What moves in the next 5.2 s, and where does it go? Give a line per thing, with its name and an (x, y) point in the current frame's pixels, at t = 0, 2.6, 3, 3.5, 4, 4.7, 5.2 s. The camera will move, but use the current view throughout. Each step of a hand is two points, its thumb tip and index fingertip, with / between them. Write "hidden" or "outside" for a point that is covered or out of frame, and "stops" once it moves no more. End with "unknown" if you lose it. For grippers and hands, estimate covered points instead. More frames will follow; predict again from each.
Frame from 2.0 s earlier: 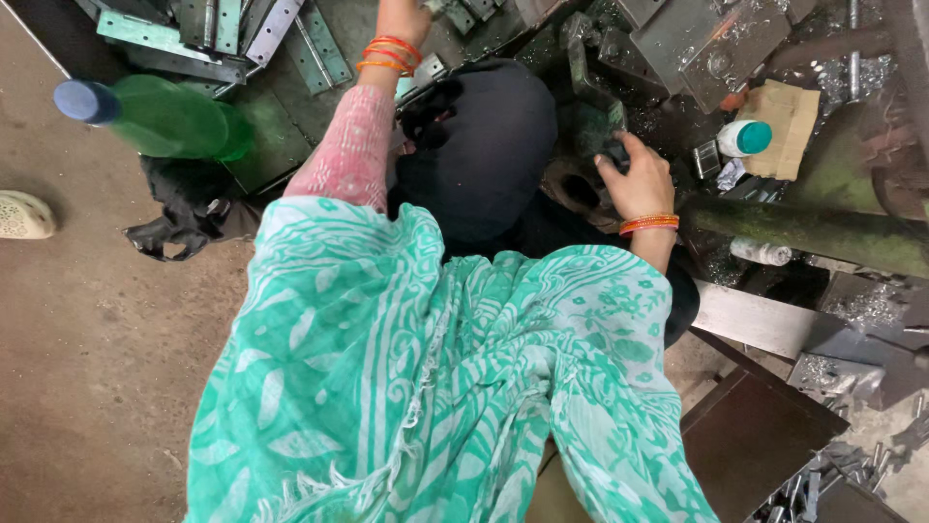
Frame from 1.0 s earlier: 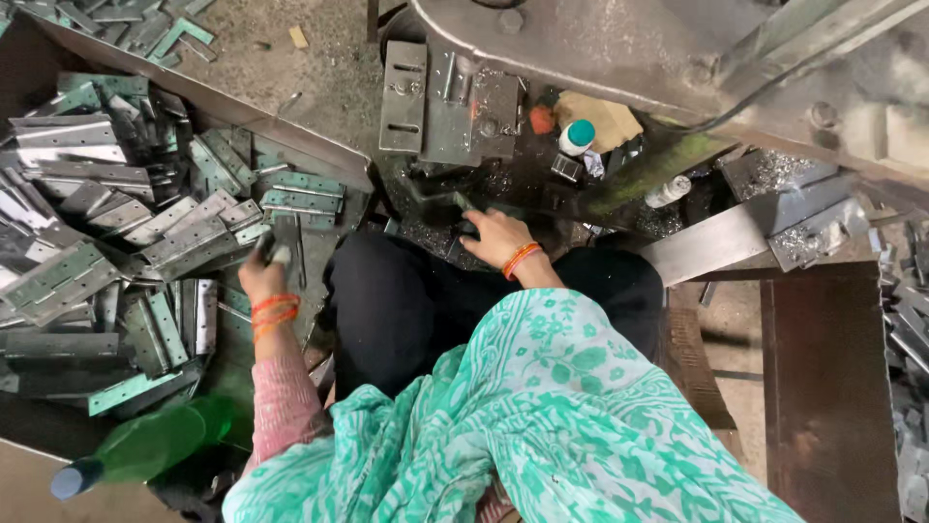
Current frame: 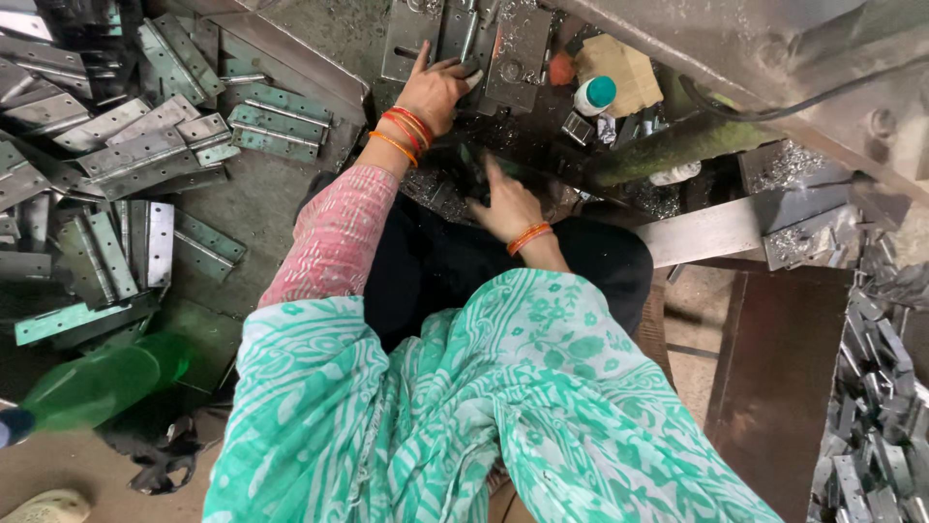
dark machine lever with black handle: (478, 183) (492, 195) (487, 212) (484, 222) (492, 182) (504, 175) (507, 197)
steel hinge: (464, 41) hidden hidden hidden hidden (478, 44) (530, 70)
right hand: (473, 210)/(491, 160) (487, 211)/(501, 166) (481, 223)/(495, 177) (473, 227)/(491, 183) (486, 199)/(499, 165) (493, 167)/(510, 144) (544, 85)/(559, 67)

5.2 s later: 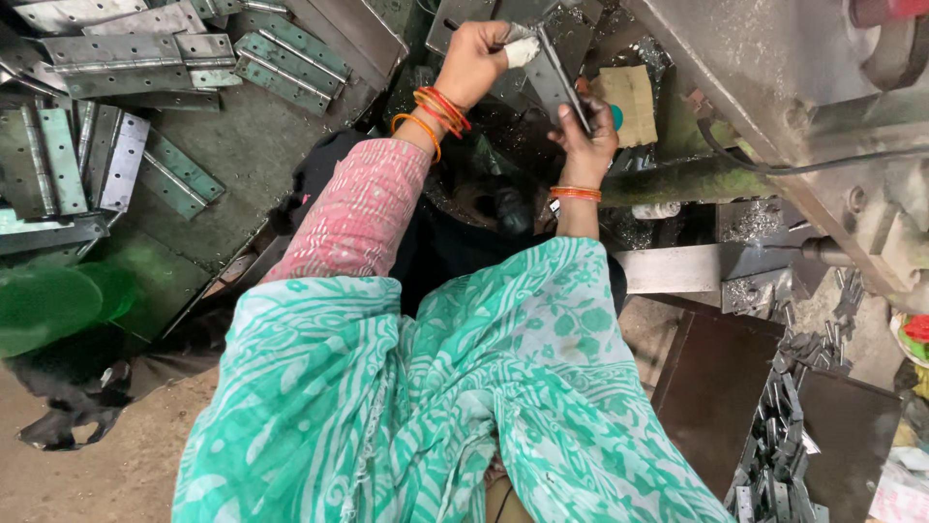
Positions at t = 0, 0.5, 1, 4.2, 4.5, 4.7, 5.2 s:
dark machine lever with black handle: (505, 196) (505, 196) (470, 226) (514, 177) (506, 180) (499, 184) (484, 184)
steel hinge: (555, 80) (504, 54) (512, 53) hidden hidden hidden hidden
shiny steel hinge: (115, 157) (115, 157) (115, 157) hidden (162, 131) (278, 75) (496, 50)
left hand: (529, 54)/(528, 46) (485, 121)/(482, 76) (489, 94)/(488, 67) unknown
right hand: (564, 98)/(580, 85) (493, 136)/(501, 82) (460, 235)/(479, 191) (502, 184)/(516, 153) (494, 187)/(509, 156) (485, 190)/(501, 159) (475, 198)/(493, 169)

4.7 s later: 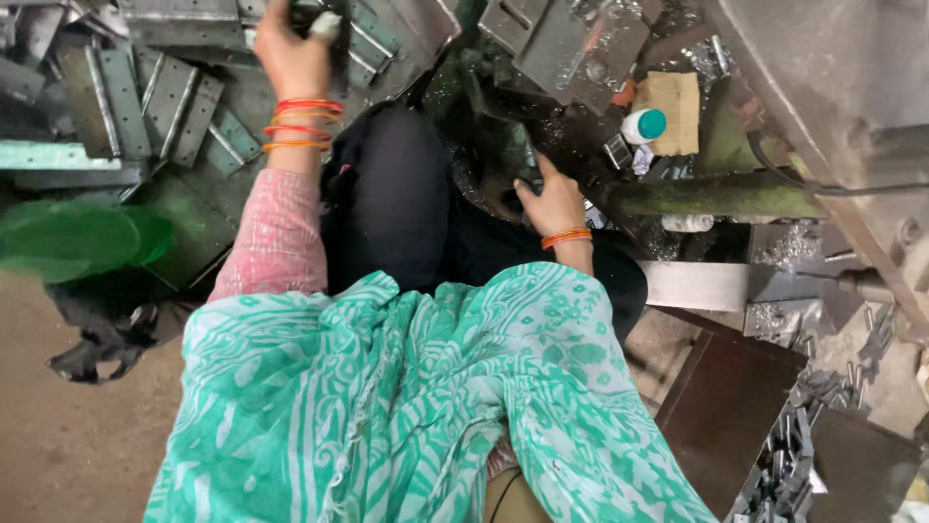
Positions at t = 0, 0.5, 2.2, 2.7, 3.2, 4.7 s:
dark machine lever with black handle: (531, 177) (516, 176) (502, 210) (511, 202) (529, 179) (540, 193)
shiny steel hinge: (328, 44) (543, 41) hidden hidden (570, 39) (562, 66)
left hand: (336, 11)/outside (516, 105)/(555, 66) unknown
right hand: (517, 182)/(536, 152) (506, 189)/(527, 162) (484, 217)/(516, 178) (501, 207)/(527, 172) (518, 192)/(539, 161) (561, 113)/(574, 73)

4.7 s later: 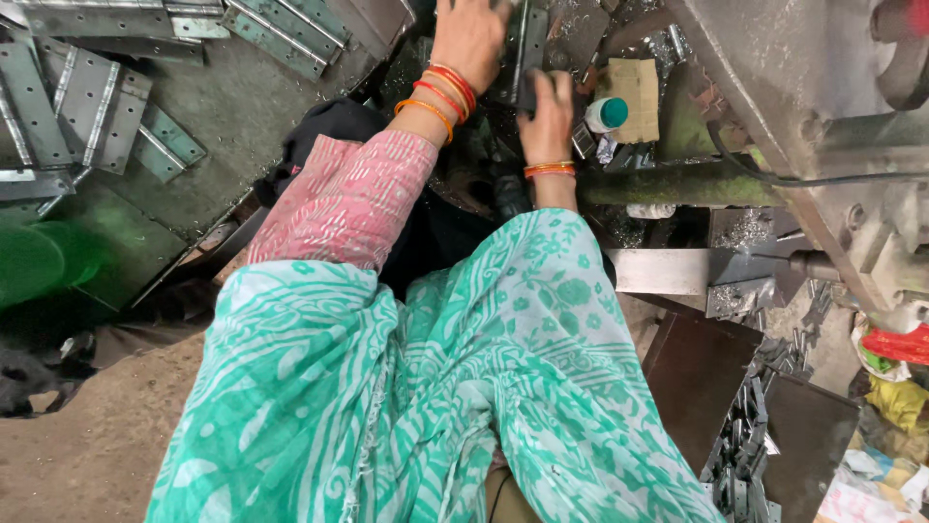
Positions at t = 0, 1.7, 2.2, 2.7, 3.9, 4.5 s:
dark machine lever with black handle: (507, 186) (486, 188) (470, 206) (471, 211) (528, 178) (522, 178)
shiny steel hinge: (524, 55) (534, 36) (540, 23) (545, 11) hidden hidden
greenish steel hinge: (276, 41) (276, 41) (276, 41) (276, 41) (276, 41) (311, 33)
right hand: (525, 104)/(536, 62) (474, 201)/(496, 154) (456, 217)/(474, 168) (457, 213)/(476, 176) (518, 187)/(524, 154) (508, 186)/(520, 154)

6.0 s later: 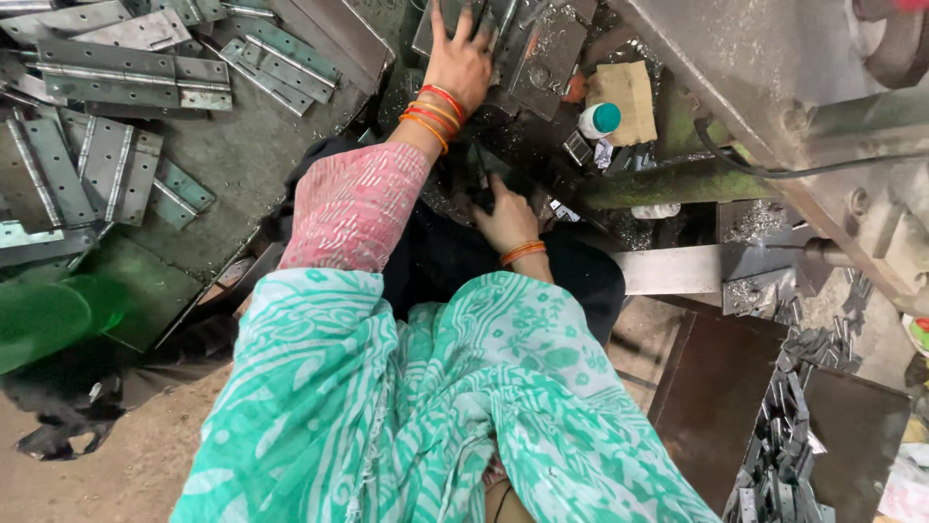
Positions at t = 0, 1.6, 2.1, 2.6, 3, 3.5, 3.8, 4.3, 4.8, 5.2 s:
dark machine lever with black handle: (483, 196) (470, 216) (488, 184) (503, 205) (503, 205) (503, 205) (469, 223) (476, 210) (488, 192) (474, 212)
greenish steel hinge: (507, 29) (512, 21) (493, 63) (501, 82) (542, 77) (498, 53) (505, 43) (508, 29) (514, 24) (506, 31)
left hand: (494, 64)/(493, 31) (503, 36)/(502, 25) (476, 113)/(467, 105) (492, 98)/(500, 75) (507, 58)/(505, 24) (478, 100)/(492, 56) (481, 89)/(491, 55) (492, 61)/(496, 30) (503, 43)/(503, 30) (501, 65)/(500, 40)
right hand: (471, 213)/(491, 176) (457, 224)/(482, 181) (475, 194)/(493, 158) (519, 161)/(537, 135) (560, 110)/(582, 88) (489, 163)/(502, 129) (460, 230)/(475, 189) (468, 224)/(481, 188) (481, 210)/(490, 175) (467, 226)/(476, 188)

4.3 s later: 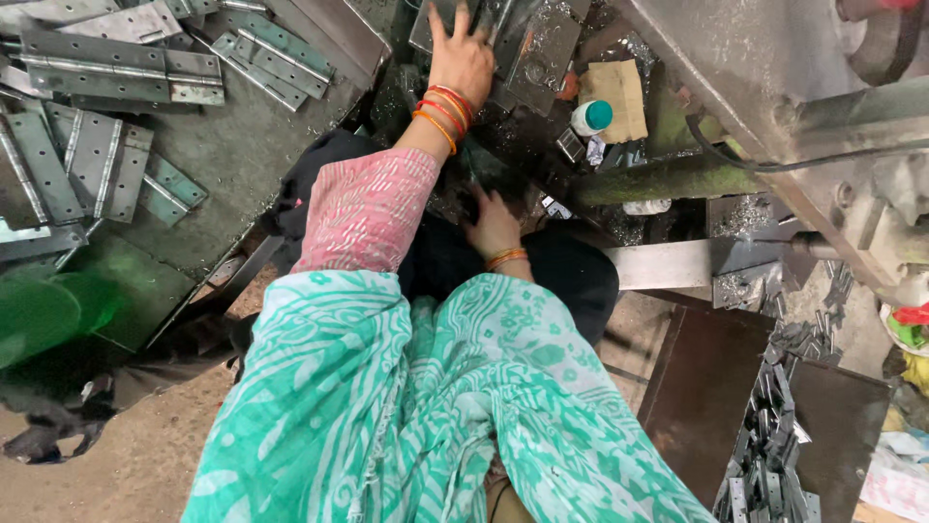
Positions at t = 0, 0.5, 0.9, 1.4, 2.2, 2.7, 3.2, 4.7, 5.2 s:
dark machine lever with black handle: (470, 206) (483, 188) (469, 209) (463, 221) (495, 181) (492, 181) (492, 182) (480, 183) (480, 184)
gray steel hinge: (260, 71) (260, 71) (260, 71) (260, 71) (269, 81) (259, 99) (257, 109) (503, 40) (495, 52)
left hand: (485, 57)/(489, 27) (497, 40)/(497, 27) (494, 62)/(493, 36) (503, 44)/(497, 34) (298, 100)/(319, 77) (283, 120)/(264, 86) (251, 111)/(207, 70) (476, 92)/(475, 57) (469, 114)/(474, 69)
right hand: (462, 221)/(475, 184) (475, 207)/(483, 172) (461, 222)/(469, 184) (450, 229)/(457, 199) (487, 188)/(492, 161) (486, 185)/(492, 159) (483, 188)/(490, 161) (470, 199)/(482, 164) (471, 203)/(481, 167)

